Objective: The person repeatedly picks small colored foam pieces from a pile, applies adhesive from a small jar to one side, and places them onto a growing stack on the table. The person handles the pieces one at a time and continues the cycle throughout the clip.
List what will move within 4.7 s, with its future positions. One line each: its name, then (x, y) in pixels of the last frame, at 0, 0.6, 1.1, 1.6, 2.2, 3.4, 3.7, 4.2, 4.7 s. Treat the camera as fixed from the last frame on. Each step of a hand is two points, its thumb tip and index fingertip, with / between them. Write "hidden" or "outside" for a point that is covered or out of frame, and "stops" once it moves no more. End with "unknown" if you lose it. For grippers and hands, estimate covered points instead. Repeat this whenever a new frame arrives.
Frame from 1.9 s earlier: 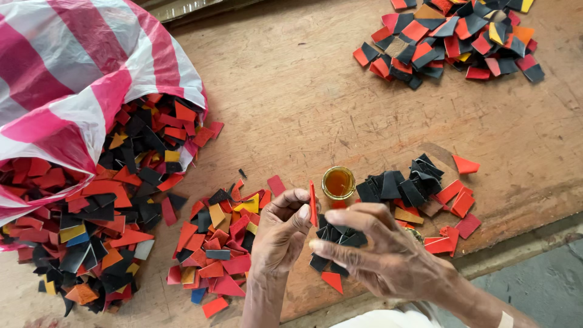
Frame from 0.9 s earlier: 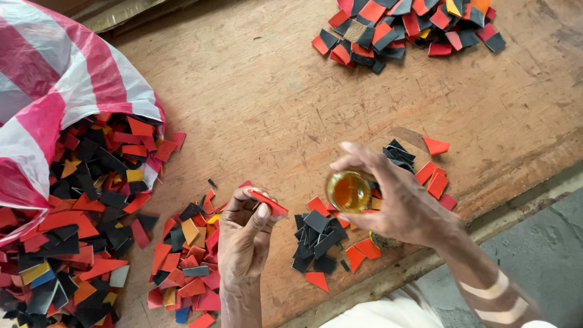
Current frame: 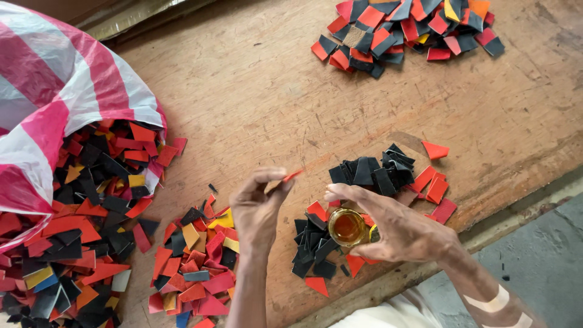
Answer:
red-orange triangular foam piece: (292, 176) (367, 123) stops
small red-orange foam piece: hidden hidden hidden hidden (250, 207) (309, 212) (308, 212) (297, 194) (358, 119)
left hand: (290, 182)/(282, 175) (356, 136)/(369, 126) (251, 173)/(256, 161) (244, 220)/(235, 210) (249, 208)/(243, 205) (303, 212)/(305, 196) (304, 212)/(305, 195) (292, 195)/(290, 183) (353, 133)/(359, 128)
right hand: (355, 255)/(334, 186) (393, 215)/(399, 151) (380, 214)/(378, 159) (380, 243)/(363, 197) (351, 256)/(337, 221) (336, 243)/(317, 209) (333, 238)/(317, 212) (341, 243)/(318, 237) (409, 185)/(411, 159)

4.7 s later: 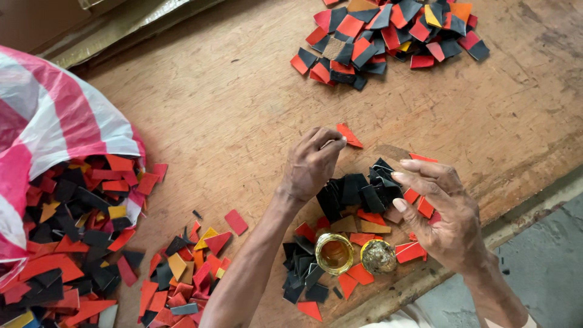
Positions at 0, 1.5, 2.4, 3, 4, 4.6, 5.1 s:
crimson foam piece: hidden (241, 240) (285, 240) (303, 251) (334, 152) (339, 134) (341, 139)
left hand: (339, 148)/(345, 143) (248, 243)/(238, 228) (279, 240)/(280, 220) (297, 247)/(301, 226) (327, 157)/(332, 152) (333, 147)/(340, 138) (355, 138)/(346, 115)
right hand: (398, 202)/(398, 176) (353, 290)/(336, 248) (352, 273)/(335, 247) (338, 245)/(311, 239) (382, 229)/(371, 209) (403, 203)/(405, 179) (376, 159)/(378, 116)

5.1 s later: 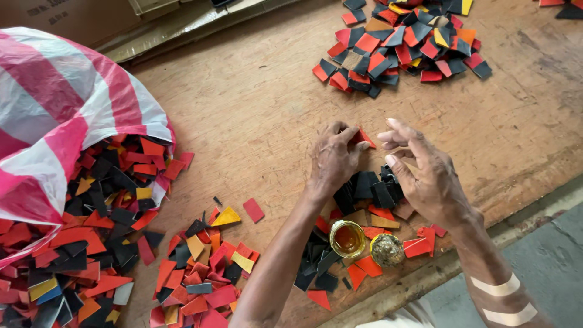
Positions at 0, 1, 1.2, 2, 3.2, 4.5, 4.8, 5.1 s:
yellow triangular foam piece: (226, 217) (226, 217) (228, 220) (237, 232) (274, 215) (301, 219) (317, 241) (340, 158)
left hand: (368, 141)/(360, 120) (306, 176)/(304, 159) (233, 199)/(238, 184) (231, 222)/(230, 215) (270, 224)/(266, 211) (295, 225)/(293, 208) (309, 236)/(307, 212) (331, 167)/(336, 163)
right hand: (388, 157)/(392, 117) (382, 177)/(384, 132) (379, 183)/(380, 139) (364, 272)/(349, 237) (353, 270)/(340, 226) (325, 270)/(306, 255) (337, 216)/(330, 172) (406, 188)/(421, 150)

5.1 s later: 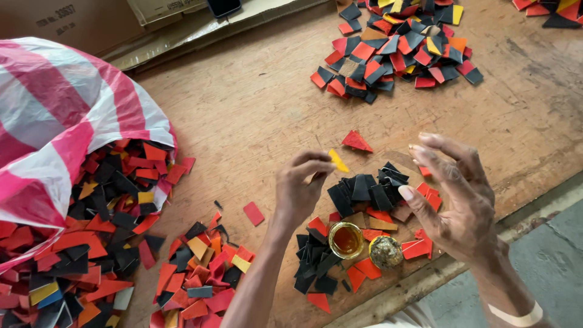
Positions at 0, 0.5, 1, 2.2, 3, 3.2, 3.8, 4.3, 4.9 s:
yellow triangular foam piece: (338, 161) (354, 141) stops
dark red square foam piece: hidden hidden hidden hidden (288, 234) (292, 229) (298, 236) (308, 238) (311, 240)
left hand: (330, 171)/(335, 167) (343, 150)/(352, 145) (284, 192)/(289, 182) (251, 249)/(218, 232) (288, 237)/(269, 219) (293, 236)/(276, 212) (291, 232)/(295, 216) (302, 233)/(305, 214) (307, 235)/(310, 215)
right hand: (403, 189)/(416, 152) (404, 192)/(411, 159) (370, 215)/(366, 182) (370, 240)/(359, 207) (365, 265)/(343, 234) (375, 270)/(358, 240) (370, 269)/(352, 227) (339, 275)/(315, 235) (335, 237)/(320, 217)

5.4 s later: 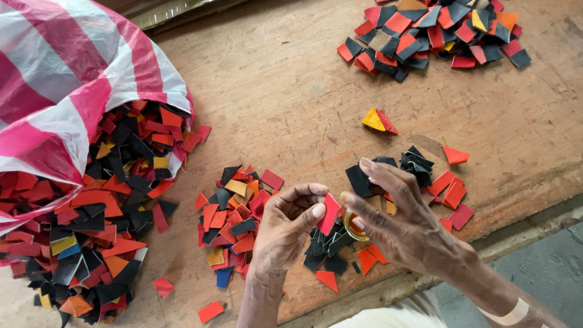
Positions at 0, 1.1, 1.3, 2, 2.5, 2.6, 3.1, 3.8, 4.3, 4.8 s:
dark red square foam piece: (329, 214) (325, 154) (328, 150) (369, 119) stops
orange rectangular foam piece: hidden hidden hidden hidden hidden hidden (284, 202) (299, 197) (309, 206) (331, 220)
left hand: (320, 207)/(322, 190) (312, 152)/(311, 147) (317, 152)/(315, 145) (364, 139)/(370, 134) (295, 165)/(300, 155) (271, 179)/(276, 168) (281, 209)/(278, 188) (291, 216)/(294, 199) (307, 206)/(305, 191) (323, 217)/(314, 182)
right hand: (357, 224)/(347, 203) (402, 208)/(397, 188) (401, 210)/(396, 188) (404, 205)/(403, 185) (387, 242)/(379, 208) (383, 252)/(372, 213) (377, 254)/(361, 217) (390, 260)/(378, 234) (390, 256)/(383, 216) (345, 247)/(331, 198)

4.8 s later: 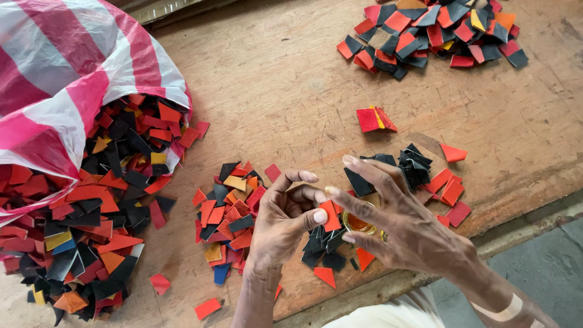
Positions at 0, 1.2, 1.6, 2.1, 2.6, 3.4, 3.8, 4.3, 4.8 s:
orange rectangular foam piece: (330, 216) (366, 122) stops
yellow rectangular foam piece: (282, 208) (282, 208) (282, 208) (278, 204) (312, 204) (316, 209) (321, 216) (351, 133) (367, 119)
left hand: (322, 214)/(313, 178) (357, 134)/(367, 122) (280, 173)/(282, 165) (278, 208)/(265, 194) (306, 202)/(307, 188) (309, 204)/(312, 189) (316, 209)/(318, 194) (344, 145)/(350, 139) (360, 135)/(370, 131)
right hand: (343, 243)/(330, 194) (397, 238)/(388, 205) (390, 240)/(380, 208) (372, 249)/(361, 208) (344, 256)/(332, 205) (339, 250)/(327, 207) (338, 227)/(322, 199) (383, 238)/(374, 214) (400, 224)/(392, 197)

